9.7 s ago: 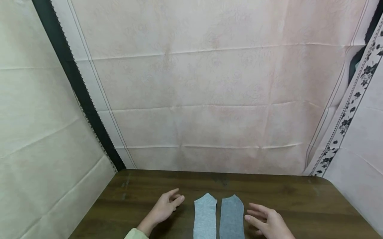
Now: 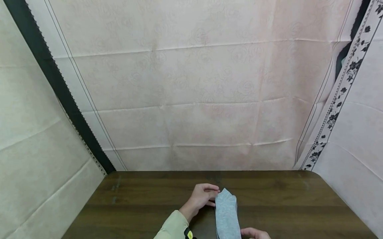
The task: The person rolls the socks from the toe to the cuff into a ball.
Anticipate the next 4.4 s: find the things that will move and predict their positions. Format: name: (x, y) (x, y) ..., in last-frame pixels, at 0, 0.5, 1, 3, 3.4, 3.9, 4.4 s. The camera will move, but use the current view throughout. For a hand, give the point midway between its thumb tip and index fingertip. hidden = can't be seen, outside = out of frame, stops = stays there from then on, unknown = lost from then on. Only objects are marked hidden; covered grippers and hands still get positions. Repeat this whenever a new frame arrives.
left hand: (218, 192) (216, 196) (224, 232) outside stops

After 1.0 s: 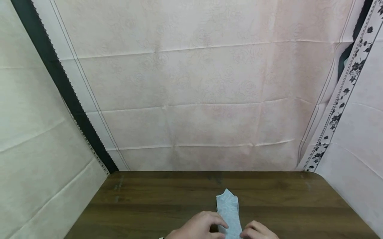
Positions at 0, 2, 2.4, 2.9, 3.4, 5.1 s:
left hand: (225, 232) outside stops
right hand: (239, 238) outside outside outside outside unknown

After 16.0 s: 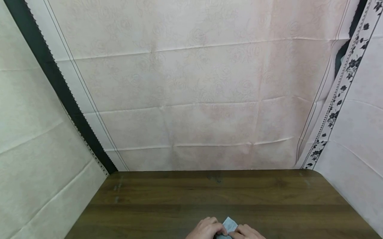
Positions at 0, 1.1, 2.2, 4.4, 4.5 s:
light gray ankle sock: (229, 227) (229, 228) (230, 230) (226, 234) (226, 233)

